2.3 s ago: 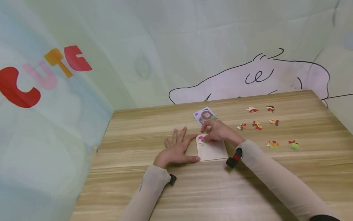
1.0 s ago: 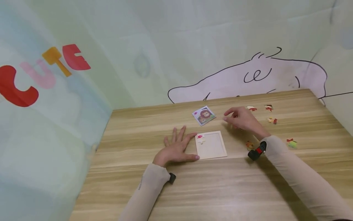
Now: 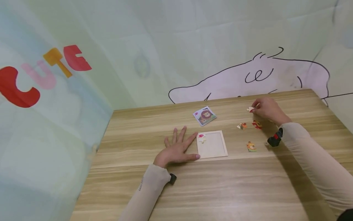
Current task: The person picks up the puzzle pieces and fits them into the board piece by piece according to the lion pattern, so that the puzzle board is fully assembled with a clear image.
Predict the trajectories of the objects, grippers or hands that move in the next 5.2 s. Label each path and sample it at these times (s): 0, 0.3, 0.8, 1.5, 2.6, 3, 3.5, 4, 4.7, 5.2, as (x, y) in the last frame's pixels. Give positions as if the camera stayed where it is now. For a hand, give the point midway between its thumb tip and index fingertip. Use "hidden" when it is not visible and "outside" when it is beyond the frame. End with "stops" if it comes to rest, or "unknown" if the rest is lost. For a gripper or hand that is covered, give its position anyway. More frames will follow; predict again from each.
white puzzle piece with red mane arc: (251, 109) (252, 109) (238, 113) (218, 129) (210, 136) stops
right hand: (244, 110) (244, 109) (233, 112) (213, 126) (204, 133) (204, 133) (203, 133) (216, 121) (257, 106) (263, 107)

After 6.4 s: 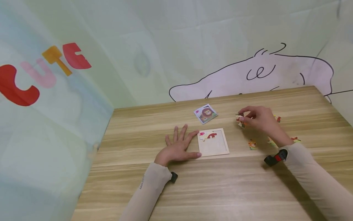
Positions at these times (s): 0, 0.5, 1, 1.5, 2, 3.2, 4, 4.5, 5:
puzzle piece with dark green corner: (240, 118) (222, 132) (218, 133) (218, 133) (218, 134) (218, 134) hidden hidden hidden
white, green and orange puzzle piece: (242, 125) (242, 125) (242, 125) (242, 125) hidden (230, 124) (209, 137) (205, 142) (204, 143)
right hand: (231, 117) (216, 130) (211, 132) (210, 131) (225, 124) (225, 121) (207, 133) (201, 140) (200, 141)

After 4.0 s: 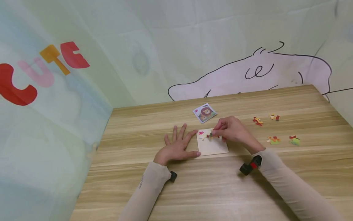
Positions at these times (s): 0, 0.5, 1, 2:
white, green and orange puzzle piece: (208, 136) (204, 141) stops
right hand: (206, 133) (200, 139) (199, 140) (204, 134)

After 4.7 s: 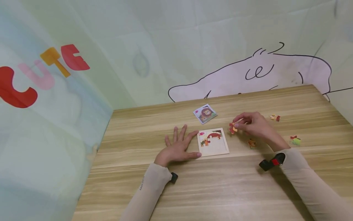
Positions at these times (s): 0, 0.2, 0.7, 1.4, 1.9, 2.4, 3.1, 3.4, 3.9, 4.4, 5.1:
red and yellow lion mane puzzle piece: (233, 128) (226, 132) (214, 141) stops
lion face puzzle piece with red edge: (275, 118) (275, 118) (275, 118) (275, 118) (275, 118) (275, 118) (276, 117) (276, 116) (261, 114) (246, 118) (225, 131)
right hand: (226, 124) (219, 128) (207, 136) (205, 136) (205, 135) (229, 117) (273, 116) (272, 117) (255, 113) (240, 117) (220, 129)

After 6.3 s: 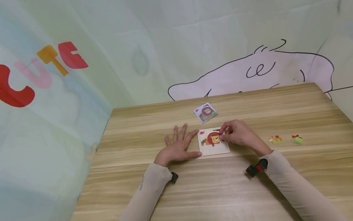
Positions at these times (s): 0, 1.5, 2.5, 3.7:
orange and green lion cub puzzle piece: hidden hidden (253, 143) (235, 135)
right hand: (213, 136) (213, 134) (246, 141) (226, 132)

